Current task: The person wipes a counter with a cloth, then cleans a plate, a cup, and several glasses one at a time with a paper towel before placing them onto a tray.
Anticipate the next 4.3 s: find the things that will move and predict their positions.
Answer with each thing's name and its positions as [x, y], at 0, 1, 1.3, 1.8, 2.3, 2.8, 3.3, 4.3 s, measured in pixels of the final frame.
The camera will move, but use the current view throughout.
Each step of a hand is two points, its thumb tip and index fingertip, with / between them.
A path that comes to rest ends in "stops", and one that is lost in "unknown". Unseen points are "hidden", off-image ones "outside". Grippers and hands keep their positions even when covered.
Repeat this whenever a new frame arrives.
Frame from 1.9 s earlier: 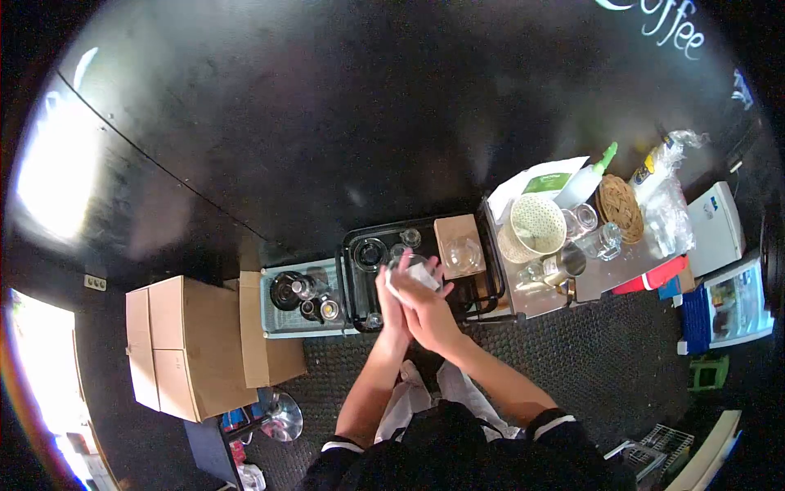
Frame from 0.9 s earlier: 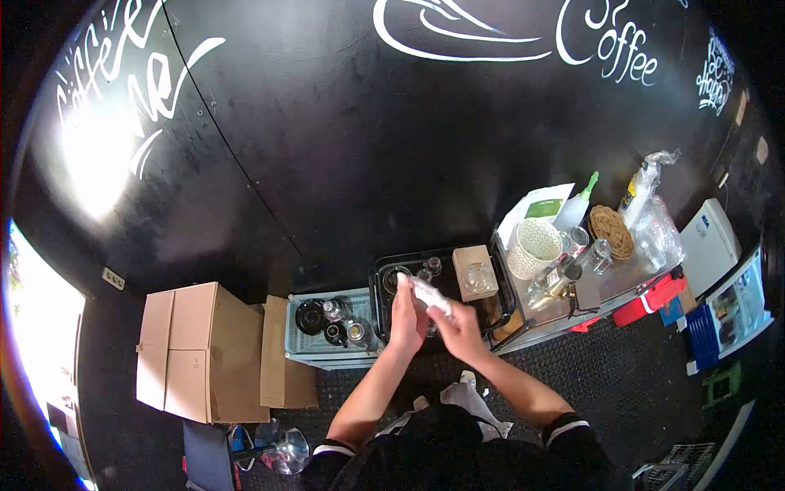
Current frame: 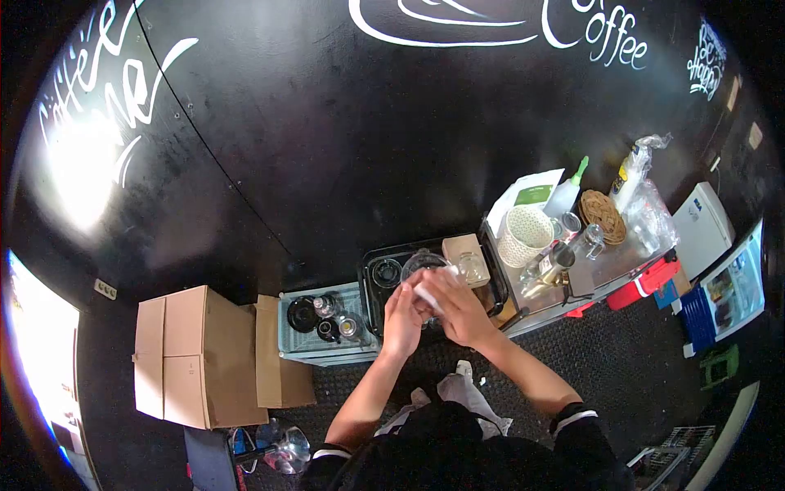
white paper towel: [429, 291] [443, 305] [469, 301] [494, 298] [493, 279] [481, 267] [476, 270] [470, 262]
clear glass saucer: [424, 273] [444, 296] [452, 296] [466, 261] [469, 268] [471, 267] [473, 264] [467, 265]
left hand: [404, 280]/[420, 267] [417, 286]/[431, 287] [437, 292]/[445, 294] [459, 255]/[456, 252] [462, 262]/[461, 263] [460, 262]/[457, 260] [466, 260]/[462, 258] [455, 258]/[451, 257]
right hand: [433, 307]/[421, 282] [445, 312]/[439, 302] [470, 301]/[468, 293] [495, 299]/[491, 287] [494, 281]/[494, 275] [482, 267]/[481, 258] [480, 275]/[476, 260] [475, 259]/[476, 250]

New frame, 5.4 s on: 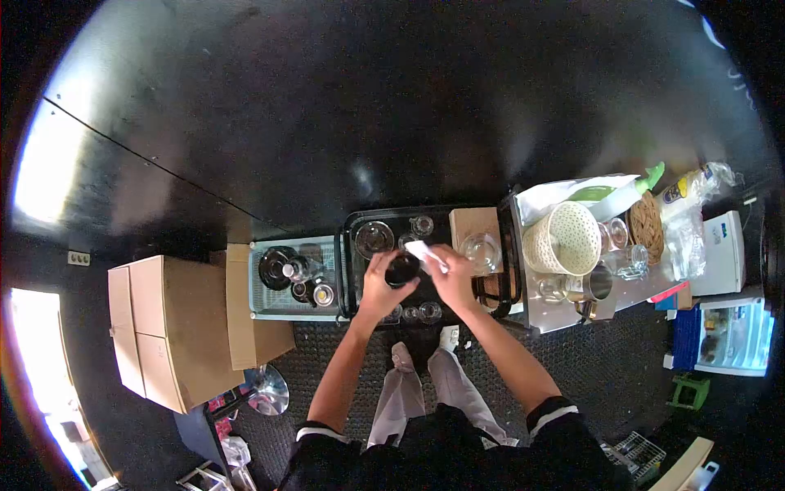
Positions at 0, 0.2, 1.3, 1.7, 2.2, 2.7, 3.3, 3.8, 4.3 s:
white paper towel: [423, 253] [411, 288] [398, 437] [395, 426] [438, 423] [450, 393] [442, 357] [463, 291] [481, 273]
small black cup: [401, 269] [400, 284] [380, 364] [392, 367] [406, 370] [435, 374] [436, 352] [450, 287] [436, 257]
left hand: [414, 278]/[399, 250] [414, 310]/[399, 264] [354, 377]/[396, 378] [360, 369]/[412, 372] [383, 368]/[417, 361] [441, 388]/[445, 383] [427, 336]/[439, 332] [450, 290]/[443, 288] [439, 268]/[434, 270]
right hand: [428, 254]/[427, 248] [410, 290]/[399, 276] [412, 427]/[387, 430] [397, 430]/[384, 423] [416, 434]/[425, 413] [452, 394]/[446, 380] [449, 355]/[440, 342] [466, 283]/[452, 287] [489, 263]/[474, 262]

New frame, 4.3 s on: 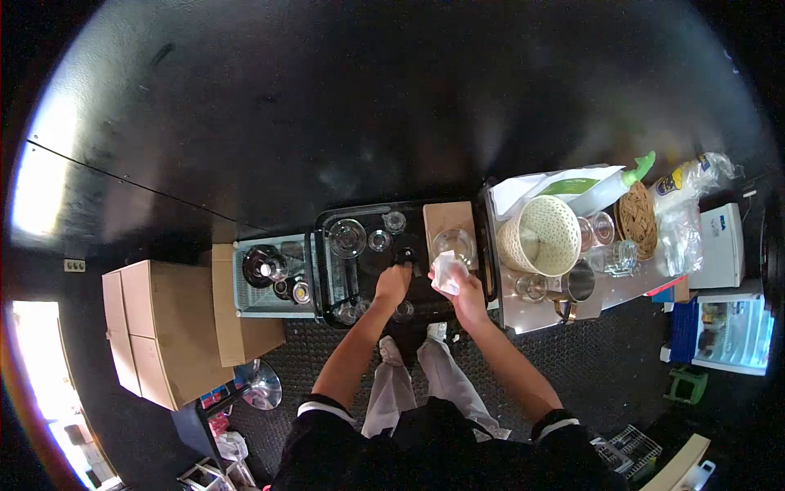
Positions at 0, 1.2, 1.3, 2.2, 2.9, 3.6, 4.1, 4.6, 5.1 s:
white paper towel: [448, 273] [413, 287] [412, 289] [351, 392] [347, 443] [321, 453] [315, 444] [361, 441] [358, 449]
clear glass saucer: [346, 238] [352, 236] [353, 238] [347, 368] [348, 395] [343, 381] [361, 382] [360, 402] [359, 405]
left hand: [410, 266]/[406, 268] [346, 252]/[347, 229] [351, 251]/[349, 233] [332, 336]/[360, 340] [305, 372]/[362, 354] [304, 355]/[346, 344] [336, 381]/[354, 373] [330, 394]/[361, 378] [316, 391]/[355, 375]
right hand: [455, 263]/[441, 261] [425, 275]/[417, 280] [423, 278]/[415, 282] [347, 377]/[347, 360] [349, 441]/[346, 418] [336, 439]/[326, 422] [348, 424]/[328, 416] [369, 420]/[365, 404] [370, 434]/[370, 425]

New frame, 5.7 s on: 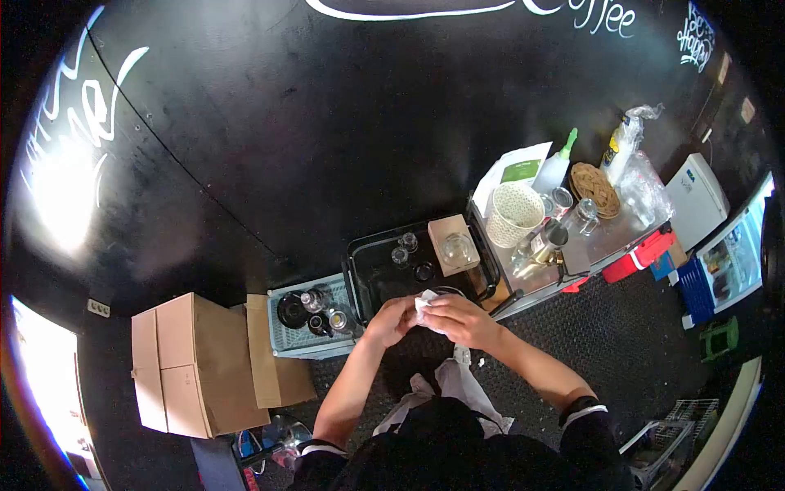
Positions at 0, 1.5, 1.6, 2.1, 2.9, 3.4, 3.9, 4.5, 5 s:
white paper towel: [427, 309] [465, 277] stops
clear glass saucer: [442, 302] [458, 242] [457, 242] [457, 243] [454, 246] [445, 258] [427, 260] [378, 279] [376, 275]
stack of clear glass saucers: [457, 250] [457, 250] [457, 250] [457, 248] [454, 250] [445, 262] [427, 264] [379, 282] [377, 278]
left hand: [410, 292]/[423, 293] [449, 246]/[448, 246] [449, 246]/[447, 247] [451, 244]/[444, 245] [445, 242]/[440, 245] [435, 251]/[434, 260] [413, 256]/[420, 260] [365, 275]/[372, 281] [366, 275]/[362, 279]
right hand: [436, 324]/[426, 315] [463, 248]/[474, 232] [462, 247]/[473, 231] [459, 248]/[472, 231] [455, 246]/[467, 234] [446, 251]/[461, 243] [432, 252]/[441, 242] [381, 270]/[387, 275] [380, 275]/[382, 275]

